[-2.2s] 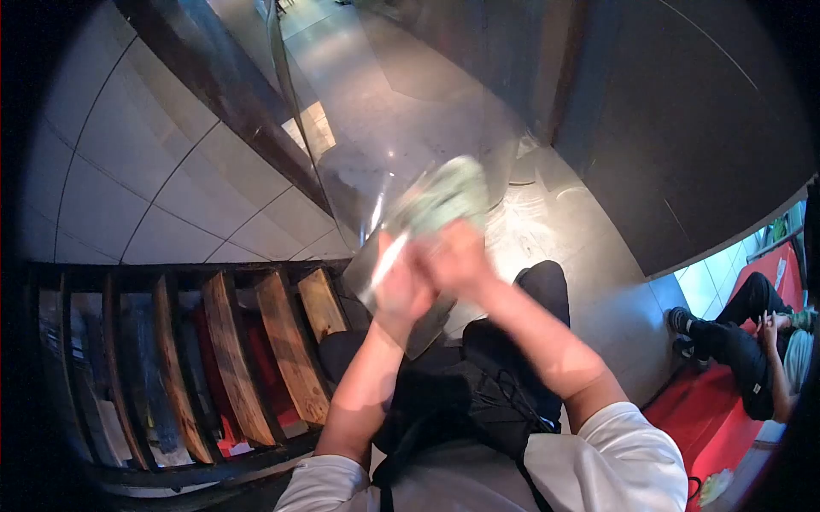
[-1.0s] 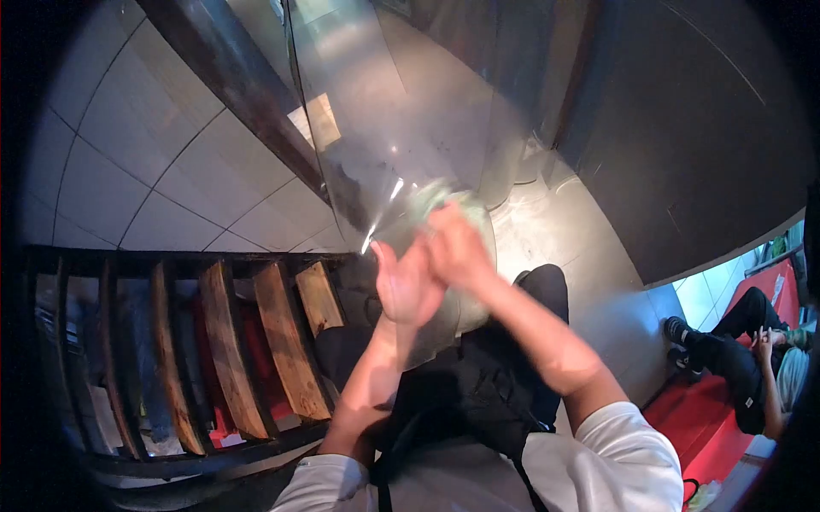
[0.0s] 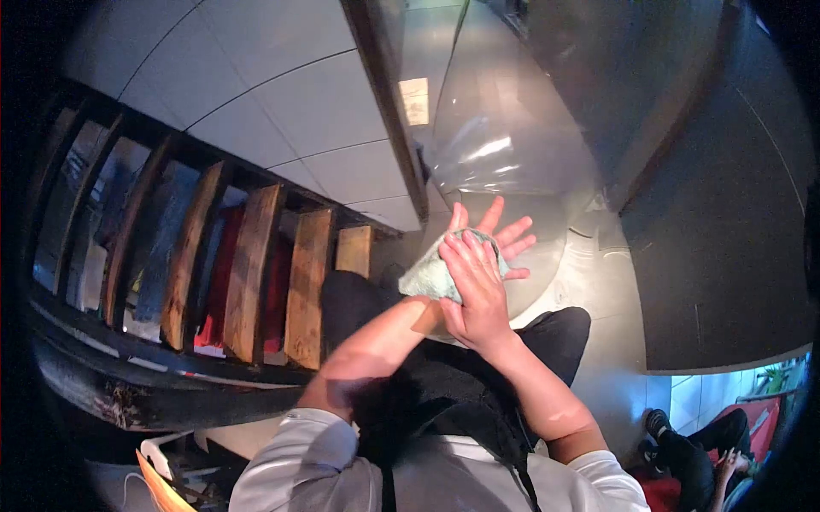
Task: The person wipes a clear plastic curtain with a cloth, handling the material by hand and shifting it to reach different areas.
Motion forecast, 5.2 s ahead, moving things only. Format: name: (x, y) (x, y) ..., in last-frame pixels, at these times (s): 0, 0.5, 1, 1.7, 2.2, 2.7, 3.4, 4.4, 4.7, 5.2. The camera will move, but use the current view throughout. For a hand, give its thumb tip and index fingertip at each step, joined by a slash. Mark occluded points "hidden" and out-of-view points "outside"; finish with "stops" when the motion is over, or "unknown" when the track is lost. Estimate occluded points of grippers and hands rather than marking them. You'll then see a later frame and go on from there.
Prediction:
light green cloth: (433, 271) (443, 218) (441, 178) (447, 190) (409, 233) (404, 241) (433, 208) (447, 222) (429, 247) (458, 219)
clear plastic curtain strip: (487, 173) (477, 175) (437, 162) (434, 171) (448, 185) (457, 196) (468, 188) (468, 194) (469, 188) (471, 186)
left hand: (452, 204)/(502, 197) (438, 195)/(487, 193) (417, 188)/(457, 178) (409, 185)/(461, 183) (432, 202)/(473, 203) (425, 206)/(464, 209) (421, 201)/(477, 204) (411, 196)/(471, 201) stops
right hand: (442, 294)/(445, 245) (465, 234)/(459, 206) (455, 200)/(451, 179) (451, 214)/(449, 205) (423, 255)/(412, 241) (417, 268)/(408, 246) (439, 244)/(435, 221) (443, 252)/(439, 235) (435, 277)/(429, 262) (451, 248)/(453, 247)

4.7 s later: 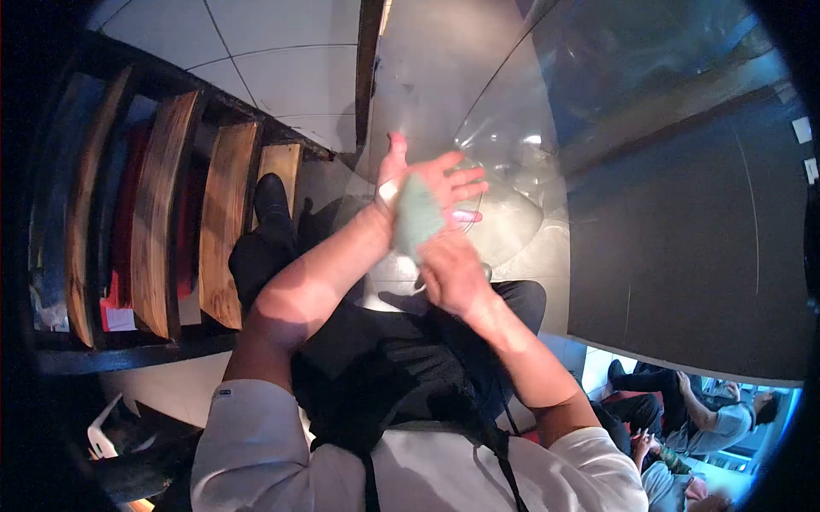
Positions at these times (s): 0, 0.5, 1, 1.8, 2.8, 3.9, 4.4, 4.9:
light green cloth: (416, 215) (460, 182) (489, 163) (436, 175) (437, 183) (427, 203) (433, 205) (429, 214)
clear plastic curtain strip: (487, 147) (486, 143) (479, 133) (480, 130) (461, 140) (482, 141) (475, 136) (484, 139)
left hand: (394, 129)/(475, 155) (391, 132)/(466, 151) (388, 115)/(482, 141) (396, 129)/(469, 146) (382, 132)/(458, 134) (389, 137)/(465, 133) (391, 142)/(462, 140) (391, 141)/(465, 142)
right hand: (419, 257)/(416, 237) (443, 219)/(446, 218) (491, 173)/(484, 174) (454, 179)/(450, 162) (426, 219)/(426, 208) (430, 232)/(429, 225) (419, 239)/(423, 232) (422, 250)/(422, 242)

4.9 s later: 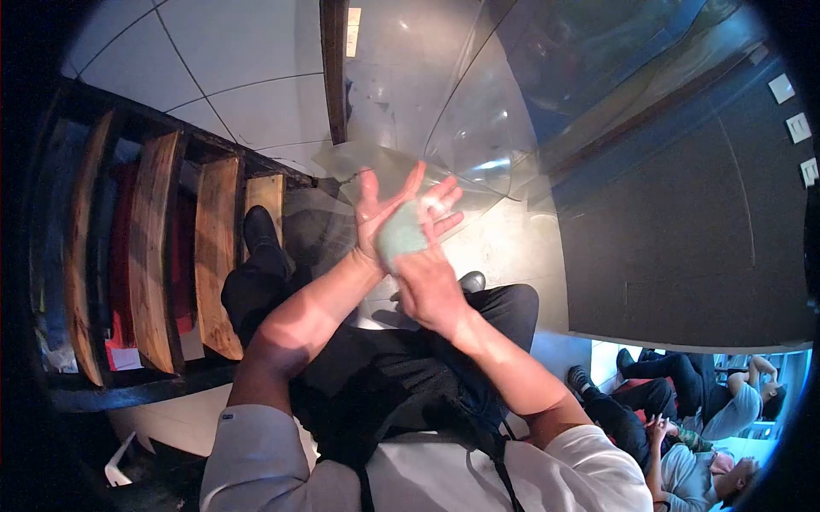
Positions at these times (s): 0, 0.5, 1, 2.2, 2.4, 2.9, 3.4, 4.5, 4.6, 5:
light green cloth: (402, 234) (469, 243) (487, 236) (432, 227) (472, 191) (462, 174) (421, 188) (494, 196) (495, 189) (459, 180)
clear plastic curtain strip: (448, 154) (466, 160) (493, 158) (446, 172) (460, 166) (474, 157) (475, 164) (474, 163) (475, 160) (472, 152)
left hand: (357, 168)/(431, 159) (396, 177)/(454, 178) (422, 188)/(423, 201) (398, 172)/(462, 191) (398, 180)/(477, 200) (405, 190)/(475, 197) (398, 181)/(475, 185) (455, 214)/(489, 217) (449, 208)/(489, 216) (378, 175)/(464, 187)
right hand: (399, 269)/(399, 262) (503, 211)/(480, 203) (480, 231)/(482, 229) (417, 251)/(424, 247) (439, 222)/(443, 222) (429, 215)/(435, 212) (432, 211)/(443, 198) (489, 205)/(482, 204) (490, 197)/(486, 193) (439, 209)/(441, 195)

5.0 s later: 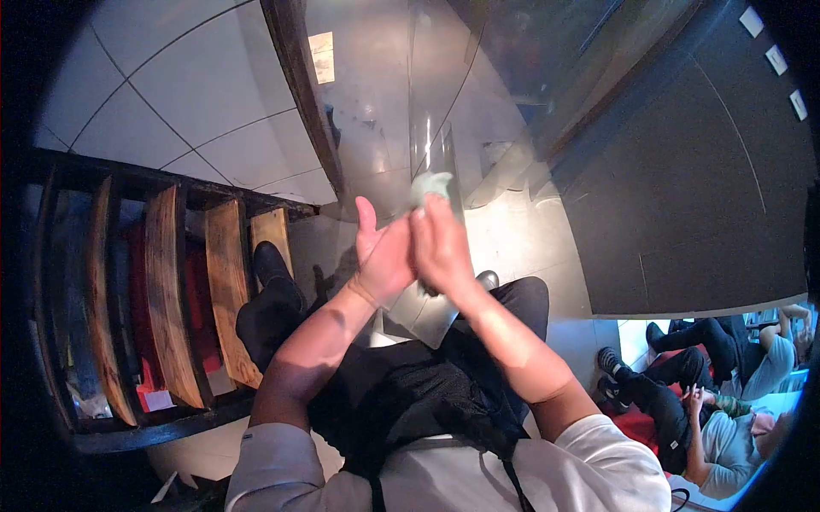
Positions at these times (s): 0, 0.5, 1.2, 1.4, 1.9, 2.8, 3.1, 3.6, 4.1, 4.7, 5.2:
light green cloth: (432, 188) (392, 217) (449, 203) (391, 236) (455, 213) (421, 225) (438, 222) (410, 245) (428, 243) (437, 251) (486, 290)
clear plastic curtain strip: (436, 160) (428, 174) (432, 174) (435, 181) (429, 175) (407, 176) (410, 177) (418, 191) (414, 194) (436, 197) (499, 240)
left hand: (353, 199)/(439, 194) (360, 199)/(439, 194) (365, 194)/(444, 191) (366, 196)/(445, 197) (343, 174)/(436, 173) (358, 198)/(415, 173) (351, 193)/(426, 170) (353, 197)/(415, 173) (374, 193)/(433, 178) (351, 200)/(437, 167) (417, 280)/(460, 191)
right hand: (416, 220)/(418, 206) (395, 253)/(392, 240) (430, 236)/(431, 228) (392, 276)/(387, 253) (455, 196)/(446, 192) (414, 262)/(413, 237) (432, 244)/(433, 219) (400, 280)/(398, 261) (412, 283)/(412, 255) (416, 297)/(420, 267) (484, 306)/(483, 285)

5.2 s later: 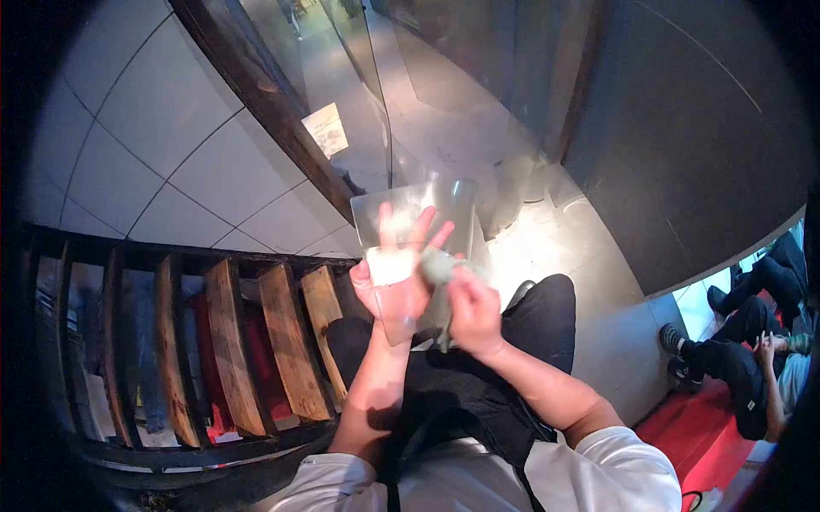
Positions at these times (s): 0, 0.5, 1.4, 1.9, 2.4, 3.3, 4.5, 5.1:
light green cloth: (442, 271) (403, 240) (369, 280) (390, 290) (407, 259) (413, 225) (419, 219) (371, 294)
clear plastic curtain strip: (416, 224) (413, 213) (405, 224) (404, 216) (420, 209) (422, 181) (389, 243) (385, 228)
left hand: (362, 264)/(396, 202) (334, 266)/(384, 214) (339, 265)/(371, 227) (334, 246)/(387, 204) (347, 249)/(412, 211) (349, 265)/(393, 222) (327, 274)/(386, 224) (314, 258)/(367, 203)
right hand: (443, 284)/(440, 268) (382, 303)/(391, 255) (375, 326)/(360, 298) (408, 326)/(380, 303) (416, 289)/(398, 269) (401, 270)/(409, 218) (413, 259)/(409, 220) (395, 327)/(373, 293)

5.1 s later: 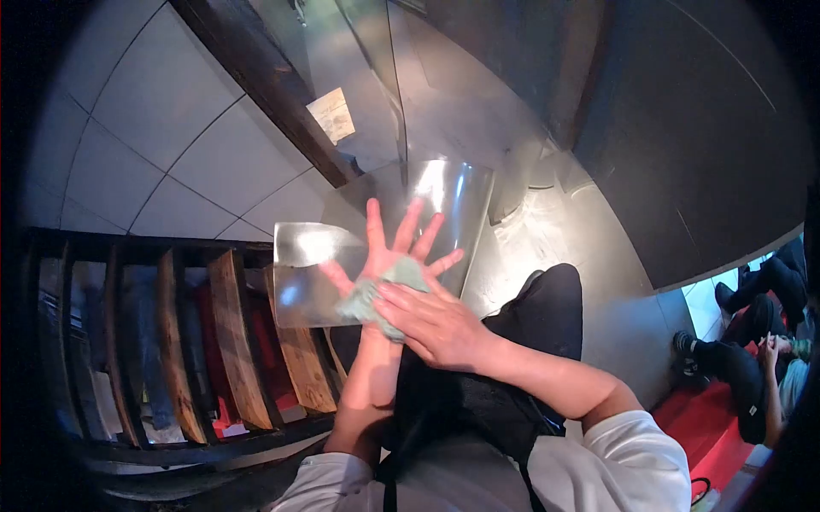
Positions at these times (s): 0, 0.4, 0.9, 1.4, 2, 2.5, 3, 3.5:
light green cloth: (382, 294) (392, 243) (384, 294) (405, 279) (451, 195) (451, 193) (447, 231) (452, 186)
clear plastic curtain strip: (397, 224) (394, 224) (391, 231) (386, 232) (387, 226) (418, 193) (415, 191) (429, 161)
left hand: (320, 257)/(377, 197) (338, 271)/(390, 210) (314, 272)/(377, 204) (325, 275)/(394, 209) (321, 247)/(392, 190) (355, 258)/(409, 213) (339, 264)/(396, 209) (377, 244)/(425, 193)
right hand: (407, 328)/(385, 294) (397, 291)/(384, 253) (404, 324)/(382, 289) (421, 310)/(403, 273) (470, 233)/(469, 188) (437, 242)/(434, 200) (456, 269)/(447, 227) (443, 236)/(439, 191)

